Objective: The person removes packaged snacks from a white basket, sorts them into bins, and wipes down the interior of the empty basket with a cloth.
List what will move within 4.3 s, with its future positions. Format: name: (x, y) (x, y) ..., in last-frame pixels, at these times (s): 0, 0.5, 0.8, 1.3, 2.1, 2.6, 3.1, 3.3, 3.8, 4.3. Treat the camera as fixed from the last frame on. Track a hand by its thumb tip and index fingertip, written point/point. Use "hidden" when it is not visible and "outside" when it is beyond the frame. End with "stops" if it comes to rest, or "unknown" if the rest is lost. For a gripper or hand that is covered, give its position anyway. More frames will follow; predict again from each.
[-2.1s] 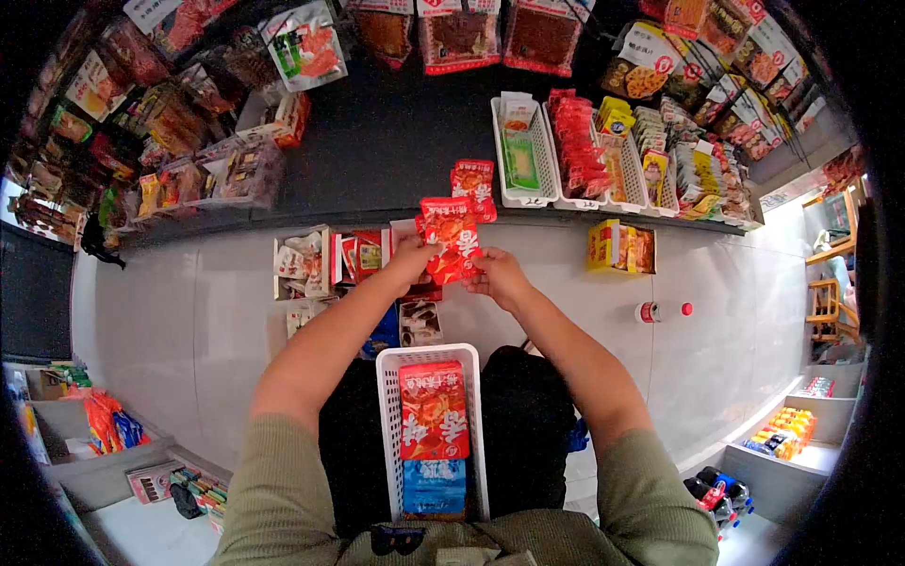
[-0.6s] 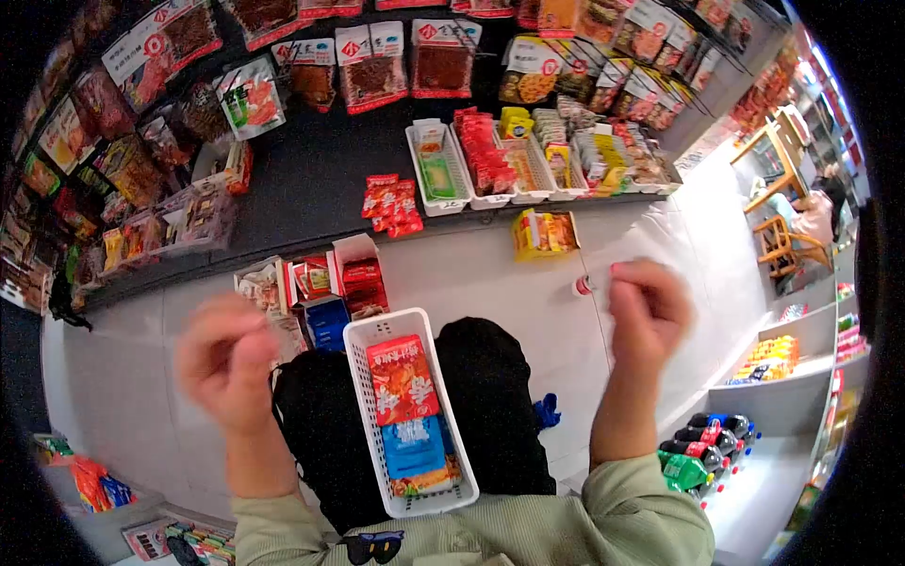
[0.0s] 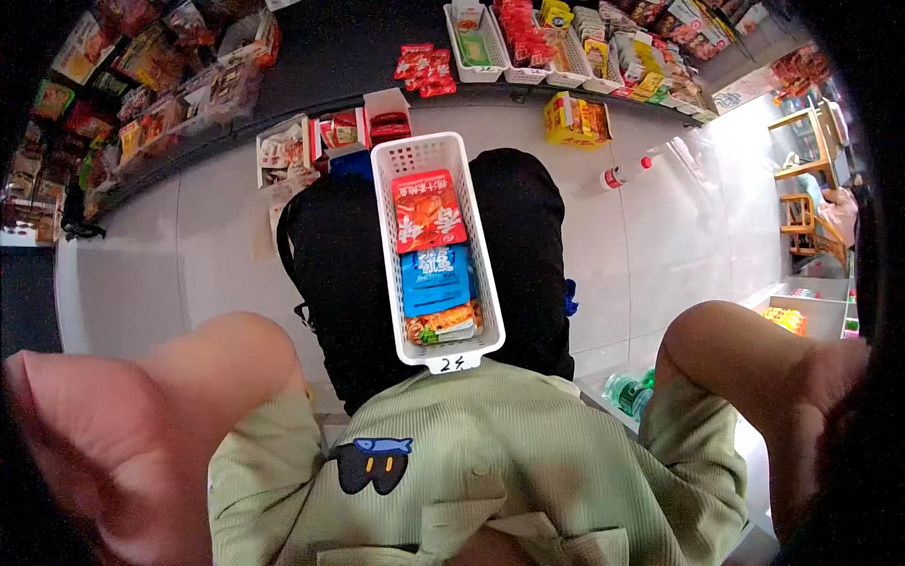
red snack packet: (427, 211) (427, 211) (430, 207) (432, 188) (427, 176) (419, 178) (421, 90) (399, 104) (386, 68) (377, 68)

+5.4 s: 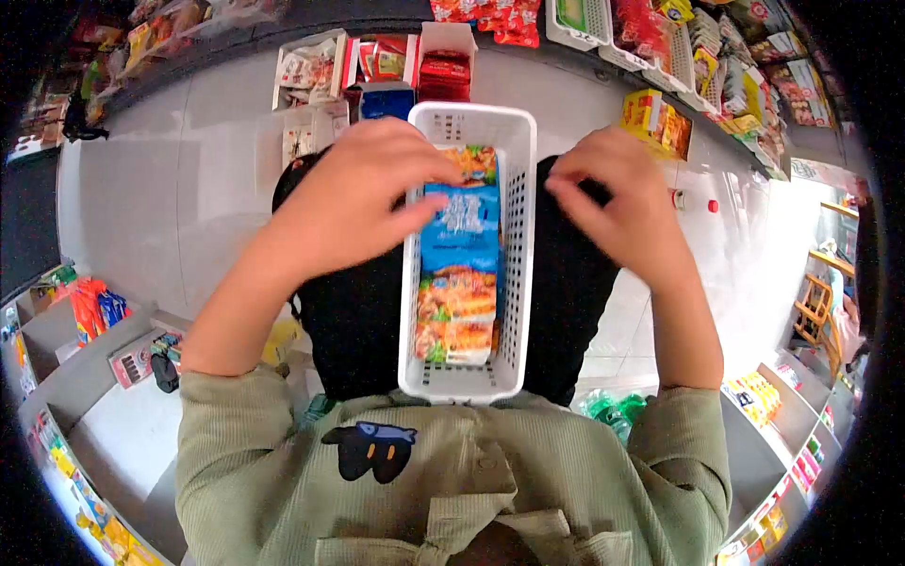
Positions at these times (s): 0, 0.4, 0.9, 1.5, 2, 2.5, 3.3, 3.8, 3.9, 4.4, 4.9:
blue snack packets: (462, 201) (476, 201) (480, 195) (455, 198) (459, 171) (462, 171) (463, 52) outside outside outside outside
left hand: (432, 209)/(445, 182) (440, 265)/(453, 220) (443, 259)/(437, 235) (436, 217)/(432, 199) unknown
right hand: (562, 182)/(568, 169) (498, 331)/(507, 303) (494, 296)/(494, 265) (498, 263)/(475, 205) (504, 215)/(499, 195) (506, 206)/(506, 190) (521, 167)/(522, 115) (493, 17)/(497, 29) (494, 7)/(497, 19) (500, 9)/(500, 16) outside/(511, 5)

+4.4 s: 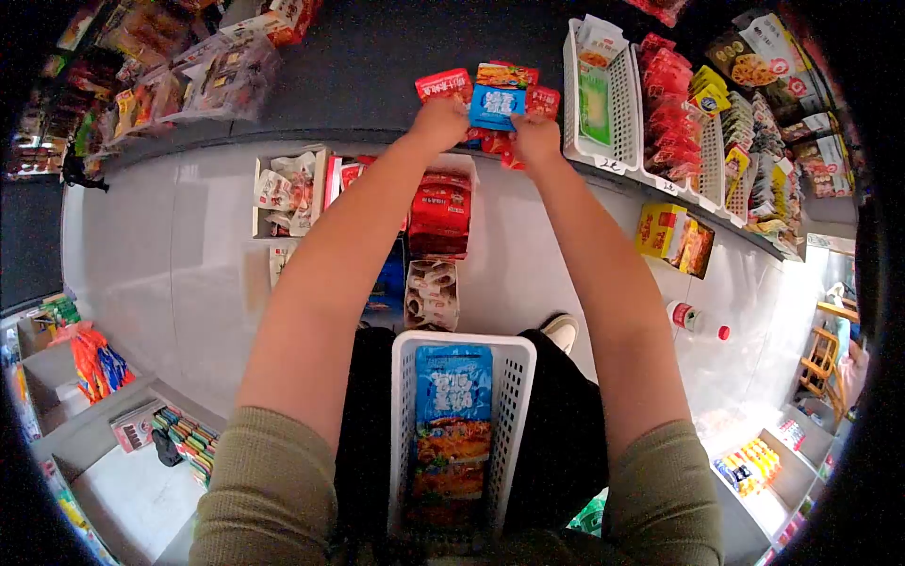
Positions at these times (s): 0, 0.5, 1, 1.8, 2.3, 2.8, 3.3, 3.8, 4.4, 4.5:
blue snack packets: (499, 98) (497, 104) (491, 144) (491, 144) (491, 144) (491, 144) hidden hidden hidden hidden
blue snack packets: (452, 403) (452, 403) (452, 403) (456, 397) (468, 405) (470, 429) (477, 237) (488, 132) (496, 99) (495, 100)
left hand: (465, 121)/(464, 123) (459, 138)/(463, 141) (421, 503)/(420, 487) (425, 478)/(430, 466) (430, 477)/(424, 463) (406, 543)/(418, 489) (433, 319)/(442, 323) (470, 155)/(463, 173) (467, 121)/(461, 112) (462, 127)/(459, 116)
right hand: (510, 115)/(510, 124) (524, 124)/(526, 130) (504, 525)/(511, 507) (480, 500)/(492, 474) (490, 481)/(489, 469) (529, 548)/(522, 553) (545, 402)/(574, 342) (516, 184)/(518, 196) (508, 125)/(510, 135) (512, 119)/(512, 131)

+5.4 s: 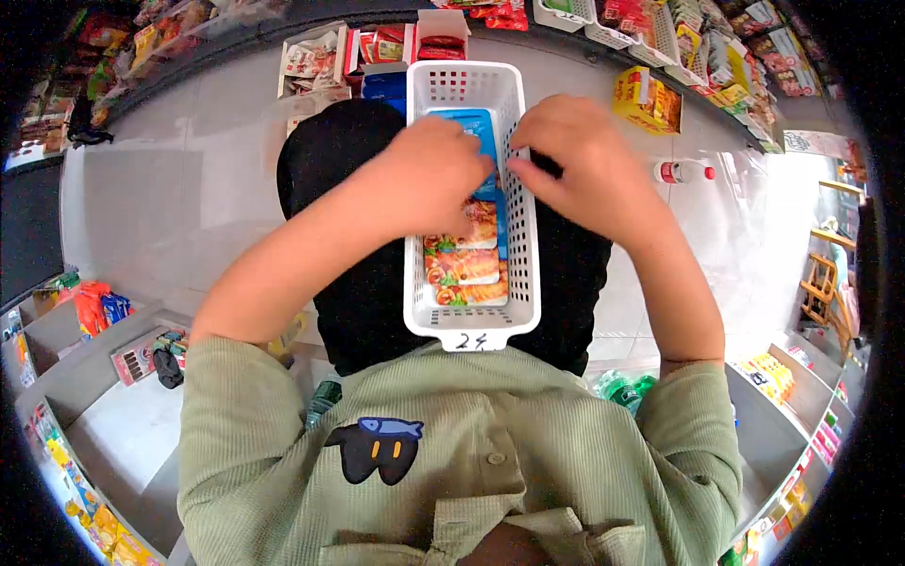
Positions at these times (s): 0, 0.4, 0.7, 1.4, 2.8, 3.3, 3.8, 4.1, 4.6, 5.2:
blue snack packets: (474, 198) (462, 186) (489, 201) (492, 91) outside outside stops
blue snack packets: hidden hidden (472, 248) (472, 248) (472, 248) (472, 248) (472, 248) (484, 241) (475, 184) (468, 146)
left hand: (471, 218)/(477, 169) (439, 287)/(473, 204) (451, 236)/(454, 210) (472, 132)/(487, 104) outside/(445, 5) outside (460, 209)/(466, 175) (444, 292)/(497, 214) (439, 244)/(467, 169) (471, 210)/(485, 146)
right hand: (527, 168)/(530, 145) (513, 248)/(510, 223) (514, 221)/(520, 209) (532, 81)/(517, 130) outside/(474, 4) outside (521, 170)/(533, 159) (530, 249)/(533, 233) (522, 247)/(528, 236) (529, 234)/(538, 222)

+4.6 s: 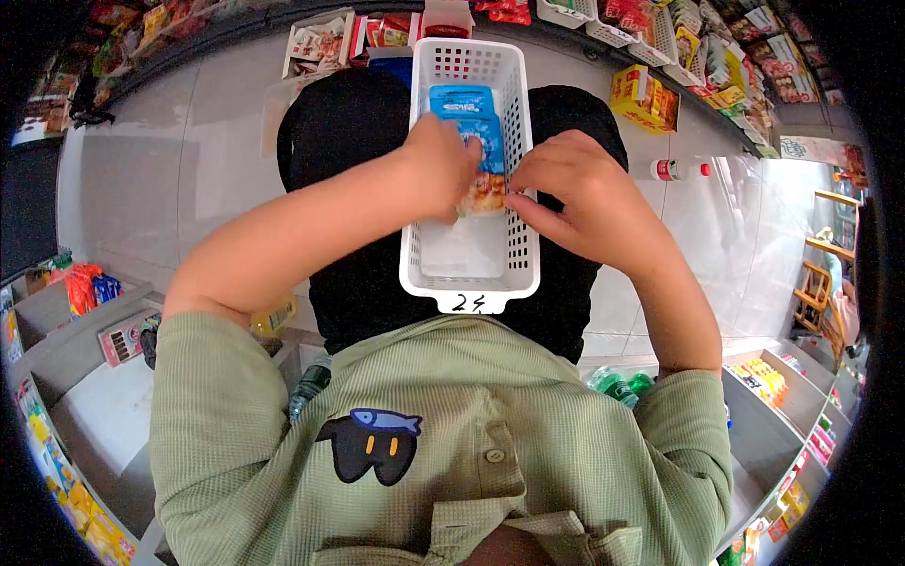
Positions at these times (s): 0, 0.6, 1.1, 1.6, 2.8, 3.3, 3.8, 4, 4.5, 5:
white plastic basket: (470, 173) (470, 173) (470, 173) (470, 173) (470, 173) (470, 173) (470, 173) (470, 173) (476, 174) (506, 145)
blue snack packets: (475, 158) (470, 122) (464, 112) (462, 97) outside outside outside outside stops
left hand: (438, 212)/(468, 141) (471, 181)/(487, 121) (458, 183)/(486, 130) (476, 142)/(481, 119) outside outside outside outside (451, 87)/(433, 86) (470, 152)/(469, 101)
right hand: (524, 203)/(530, 191) (531, 192)/(540, 179) (525, 188)/(533, 175) (526, 175)/(534, 165) outside outside outside (509, 8)/(512, 18) (528, 58)/(528, 55) (671, 46)/(655, 35)

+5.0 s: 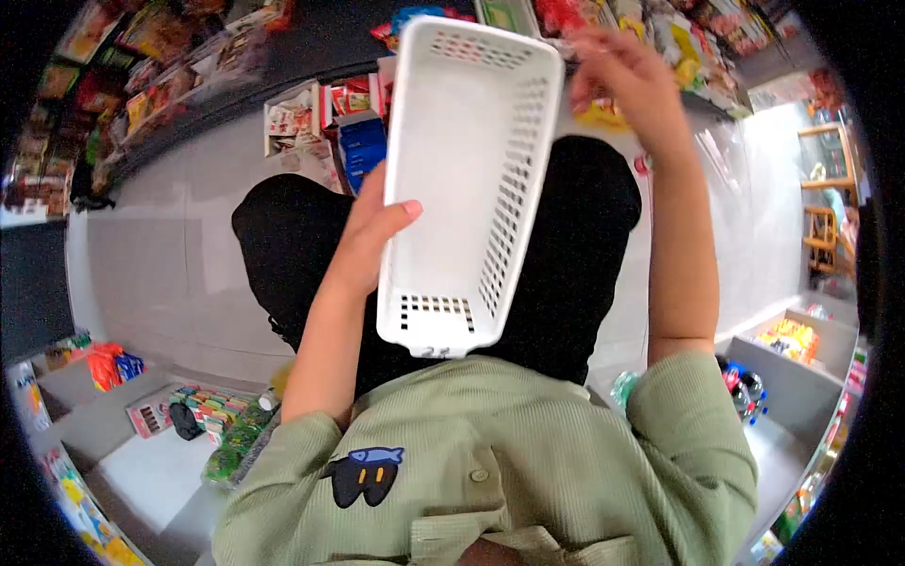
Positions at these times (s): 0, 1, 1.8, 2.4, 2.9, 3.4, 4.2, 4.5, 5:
white plastic basket: (464, 188) (392, 182) (412, 163) (422, 165) (457, 188) (461, 204) (478, 207) (494, 224) (497, 243)
dark blue cloth: hidden (577, 286) (688, 262) (680, 47) (505, 156) (516, 182) (579, 127) (570, 103) (589, 141)
left hand: (417, 209)/(416, 159) (389, 184)/(369, 169) (380, 187)/(349, 155) (349, 186)/(358, 144) (403, 203)/(395, 152) (413, 218)/(408, 160) (420, 230)/(424, 175) (434, 247)/(430, 172) (427, 271)/(447, 192)
right hand: (582, 50)/(568, 44) (581, 280)/(596, 283) (728, 271)/(717, 258) unknown

